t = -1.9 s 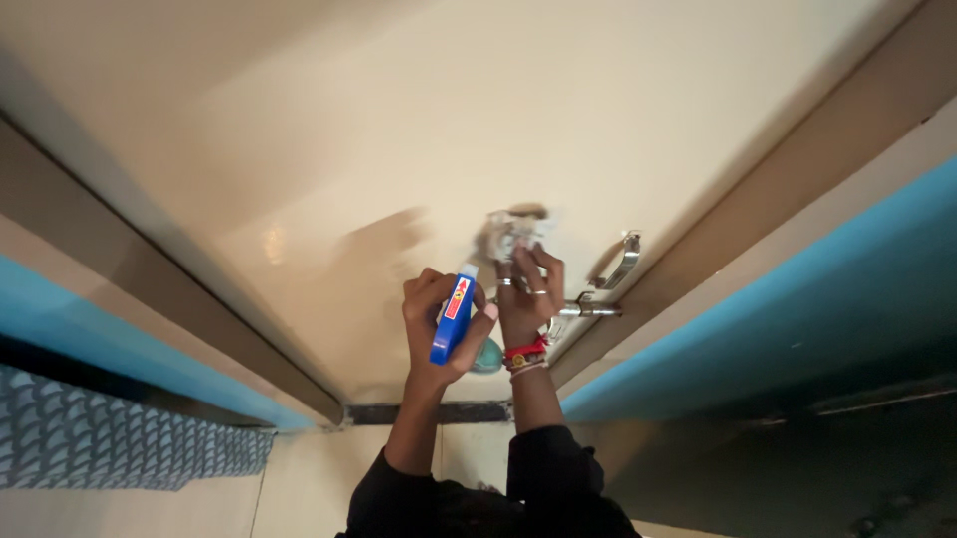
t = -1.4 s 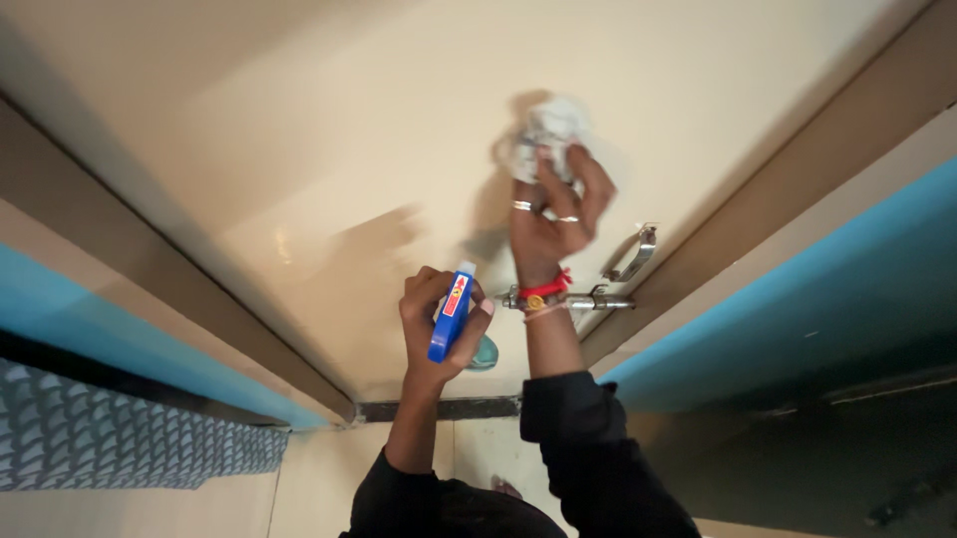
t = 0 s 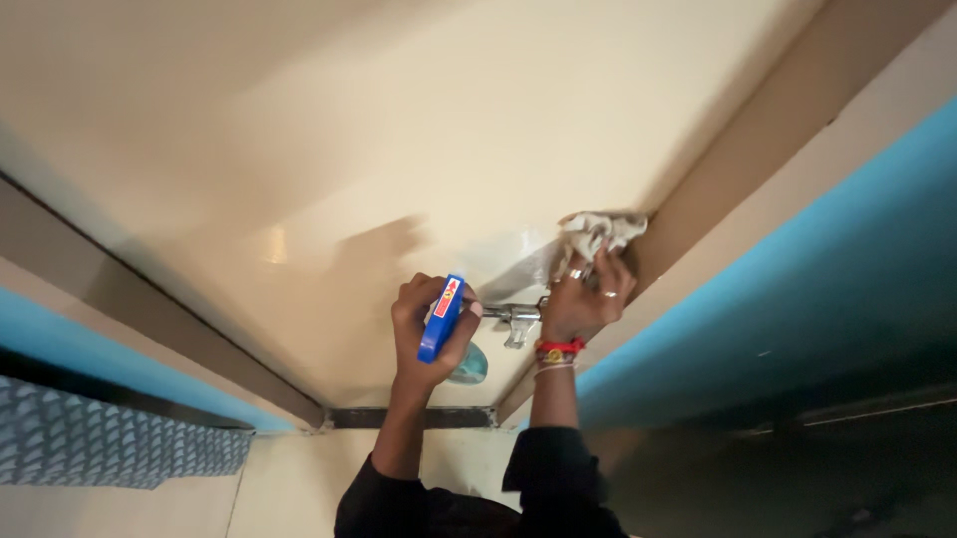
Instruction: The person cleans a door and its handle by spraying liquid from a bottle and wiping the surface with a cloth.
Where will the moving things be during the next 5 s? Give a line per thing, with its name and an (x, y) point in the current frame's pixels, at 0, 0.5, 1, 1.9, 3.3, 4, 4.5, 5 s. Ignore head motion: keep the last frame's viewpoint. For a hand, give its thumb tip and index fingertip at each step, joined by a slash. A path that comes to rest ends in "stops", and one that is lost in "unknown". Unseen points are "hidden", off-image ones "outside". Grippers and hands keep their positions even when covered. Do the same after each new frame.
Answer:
blue-topped spray bottle: (444, 327) (447, 325) (443, 321) (444, 324) (458, 319) (475, 323) (471, 323) (486, 326)
crumpled white cloth: (601, 235) (613, 180) (567, 225) (576, 231) (576, 219) (575, 230) (569, 238) (596, 225)
left hand: (475, 309)/(470, 299) (473, 309)/(473, 296) (470, 310)/(470, 300) (473, 307)/(471, 301) (485, 309)/(485, 293) (504, 305)/(500, 295) (496, 304)/(496, 294) (507, 309)/(509, 297)
right hand: (586, 248)/(600, 244) (600, 202)/(615, 191) (531, 256)/(569, 228) (528, 249)/(583, 233) (514, 242)/(564, 220) (556, 251)/(579, 225) (562, 253)/(583, 231) (577, 242)/(603, 216)

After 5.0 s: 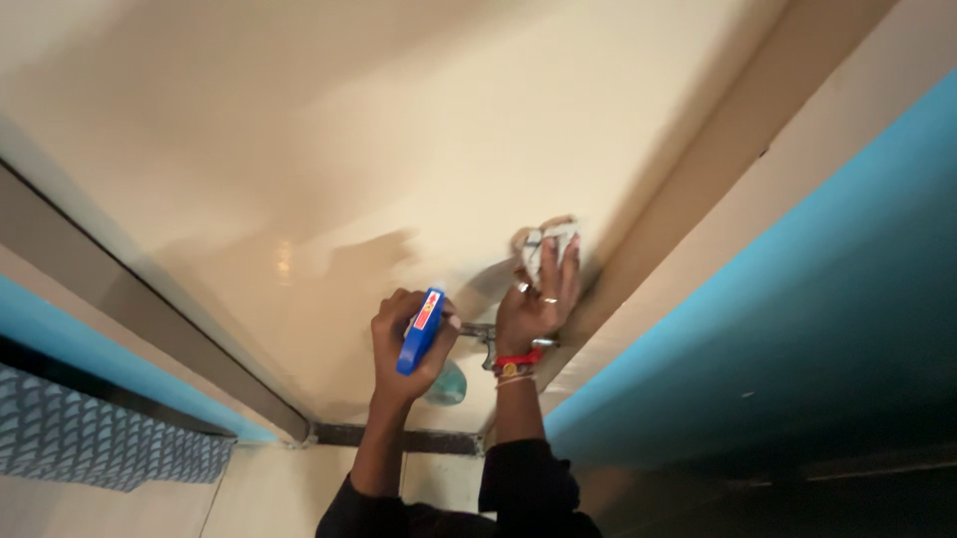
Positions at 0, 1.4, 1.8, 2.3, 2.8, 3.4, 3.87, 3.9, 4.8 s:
blue-topped spray bottle: (426, 341) (372, 333) (372, 341) (385, 335) (383, 337) (391, 342) (393, 346) stops
crumpled white cloth: (547, 248) (506, 267) (530, 275) (508, 284) (501, 293) (486, 287) (487, 290) (488, 291) (497, 293)
left hand: (449, 325)/(450, 312) (406, 319)/(405, 309) (403, 334)/(405, 322) (414, 329)/(415, 320) (412, 330)/(415, 321) (422, 334)/(417, 322) (427, 337)/(406, 342) (427, 337)/(406, 342) (419, 330)/(404, 329)
right hand: (531, 264)/(553, 239) (489, 285)/(514, 263) (506, 289)/(531, 277) (498, 300)/(521, 290) (490, 307)/(506, 296) (470, 306)/(495, 290) (474, 310)/(495, 293) (474, 311)/(496, 293) (484, 296)/(501, 290)

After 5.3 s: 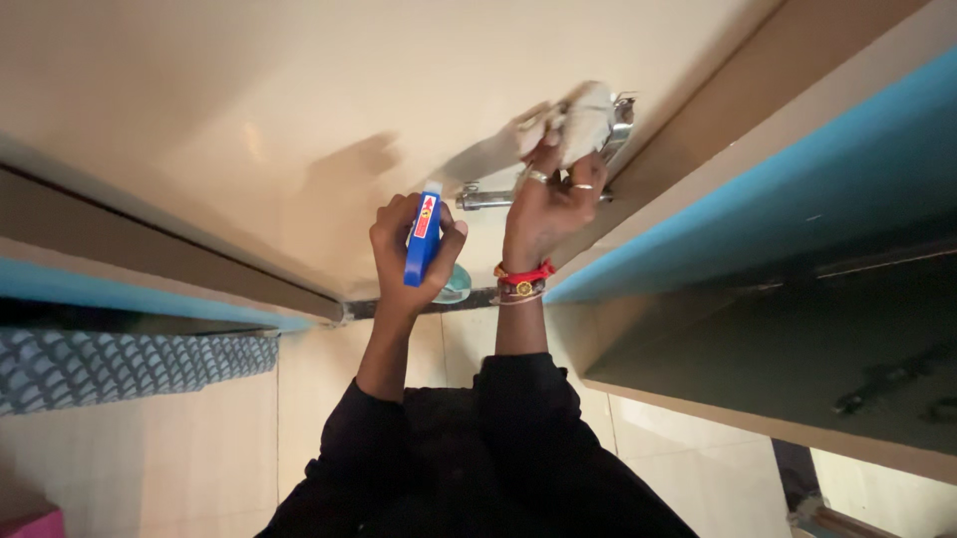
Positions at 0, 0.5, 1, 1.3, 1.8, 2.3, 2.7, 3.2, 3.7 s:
crumpled white cloth: (570, 123) (530, 150) (608, 161) (569, 157) (551, 151) (556, 136) (546, 156) (532, 146) (531, 147)
right hand: (554, 141)/(565, 134) (519, 164)/(525, 167) (587, 172)/(607, 163) (557, 182)/(583, 164) (539, 171)/(588, 160) (518, 170)/(540, 154) (517, 171)/(571, 162) (510, 163)/(542, 146) (499, 170)/(543, 148)

